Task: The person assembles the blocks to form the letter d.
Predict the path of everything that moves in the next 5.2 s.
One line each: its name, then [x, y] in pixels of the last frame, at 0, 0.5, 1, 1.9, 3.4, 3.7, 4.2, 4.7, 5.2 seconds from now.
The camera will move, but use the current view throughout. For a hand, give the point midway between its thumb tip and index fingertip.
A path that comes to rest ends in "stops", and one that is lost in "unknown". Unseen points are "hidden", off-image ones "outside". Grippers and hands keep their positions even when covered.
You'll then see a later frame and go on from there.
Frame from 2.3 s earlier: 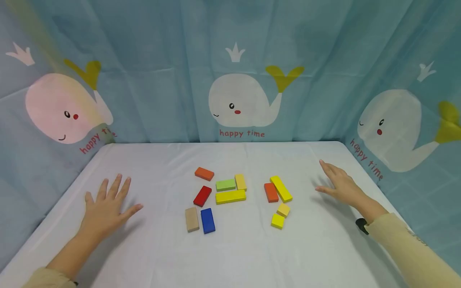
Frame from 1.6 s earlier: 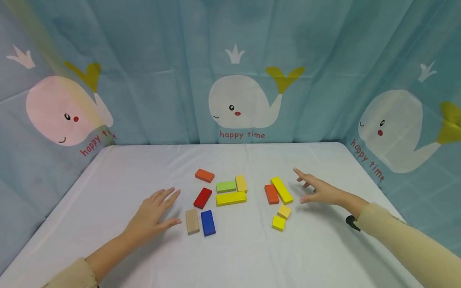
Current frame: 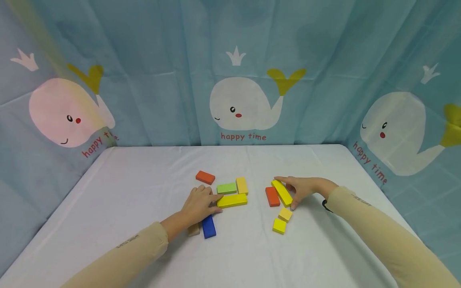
long yellow block: [282, 193] [285, 193] [282, 195] [261, 236] [257, 237] stops
long yellow block: [232, 201] [232, 201] [232, 201] [232, 201] [250, 205] [255, 205] [250, 206] stops
left hand: [218, 205] [217, 205] [218, 205] [218, 205] [243, 196] [250, 199] [246, 197] [238, 217] [240, 219]
right hand: [278, 194] [281, 195] [278, 198] [257, 240] [259, 262] stops

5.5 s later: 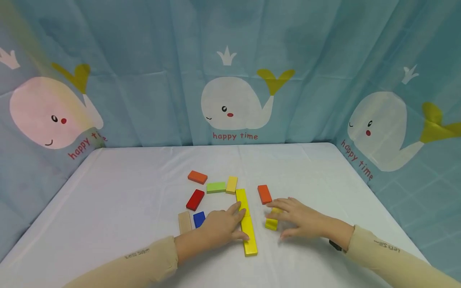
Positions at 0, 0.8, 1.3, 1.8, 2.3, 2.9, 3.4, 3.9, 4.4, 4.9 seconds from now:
orange block: [264, 194] [264, 194] [264, 194] [264, 193] [253, 180] [246, 180] [238, 182] stops
pale yellow block: [231, 185] [231, 185] [231, 185] [231, 185] [231, 185] [231, 185] [231, 185] [231, 185] [228, 184] [228, 174]
right hand: [267, 232] [265, 214] [261, 193] [259, 196] [248, 181] [242, 178] [234, 181] [224, 180] [223, 184] [222, 171]

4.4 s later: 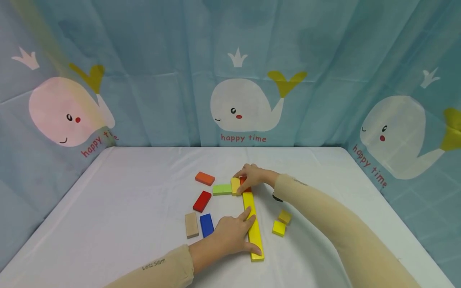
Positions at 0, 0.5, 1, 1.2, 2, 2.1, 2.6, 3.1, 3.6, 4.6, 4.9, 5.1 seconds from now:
pale yellow block: [236, 186] [235, 176] [243, 168] stops
left hand: [255, 238] [255, 238] [255, 238] [255, 238] [255, 239] [255, 238] [256, 238] [253, 239] [229, 228] [218, 204] [220, 199] [220, 198]
right hand: [230, 186] [230, 172] [237, 164] [238, 166] [239, 168] [239, 168] [238, 168] [243, 167] [255, 189] [246, 220] stops

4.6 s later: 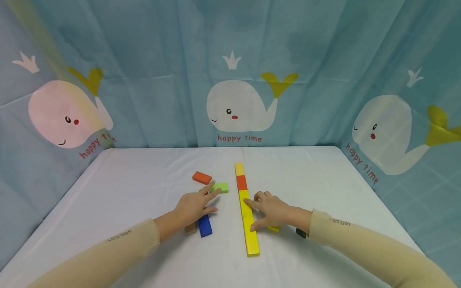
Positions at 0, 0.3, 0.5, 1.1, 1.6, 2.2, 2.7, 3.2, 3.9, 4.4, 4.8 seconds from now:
light green block: [220, 187] [220, 187] [220, 188] [223, 187] [229, 189] stops
orange block: [202, 178] [202, 178] [202, 178] [202, 178] [202, 178] [202, 178] [202, 178] [202, 179] [211, 193] [211, 200] [210, 197]
left hand: [214, 202] [217, 198] [216, 196] [217, 191] [224, 196] [212, 187] [194, 181] [194, 183] [207, 199] [206, 206] [204, 203]

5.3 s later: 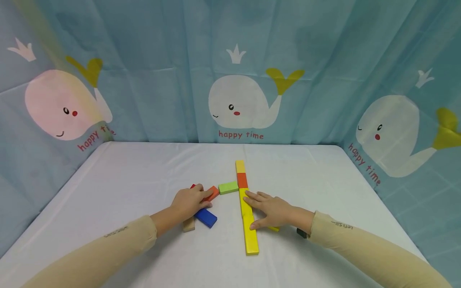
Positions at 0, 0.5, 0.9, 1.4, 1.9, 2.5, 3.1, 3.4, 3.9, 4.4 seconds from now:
blue block: [206, 218] [206, 218] [206, 215] [196, 214] [191, 215] [195, 215] stops
left hand: [207, 202] [210, 207] [212, 234] [190, 233] [187, 219] [192, 224] [193, 223] [194, 221] [206, 207] [204, 208]

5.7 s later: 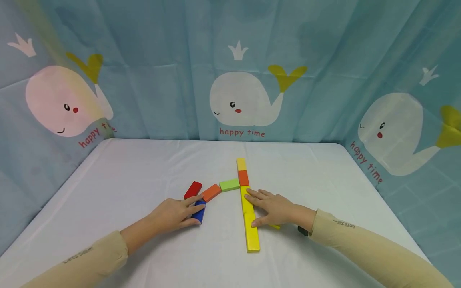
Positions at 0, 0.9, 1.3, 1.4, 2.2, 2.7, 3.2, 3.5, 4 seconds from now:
plain wooden block: hidden [181, 213] [179, 217] [180, 216] [190, 237] [198, 239] stops
left hand: [197, 218] [179, 215] [178, 218] [178, 220] [186, 244] [193, 244] [196, 242] [197, 240] [192, 232]

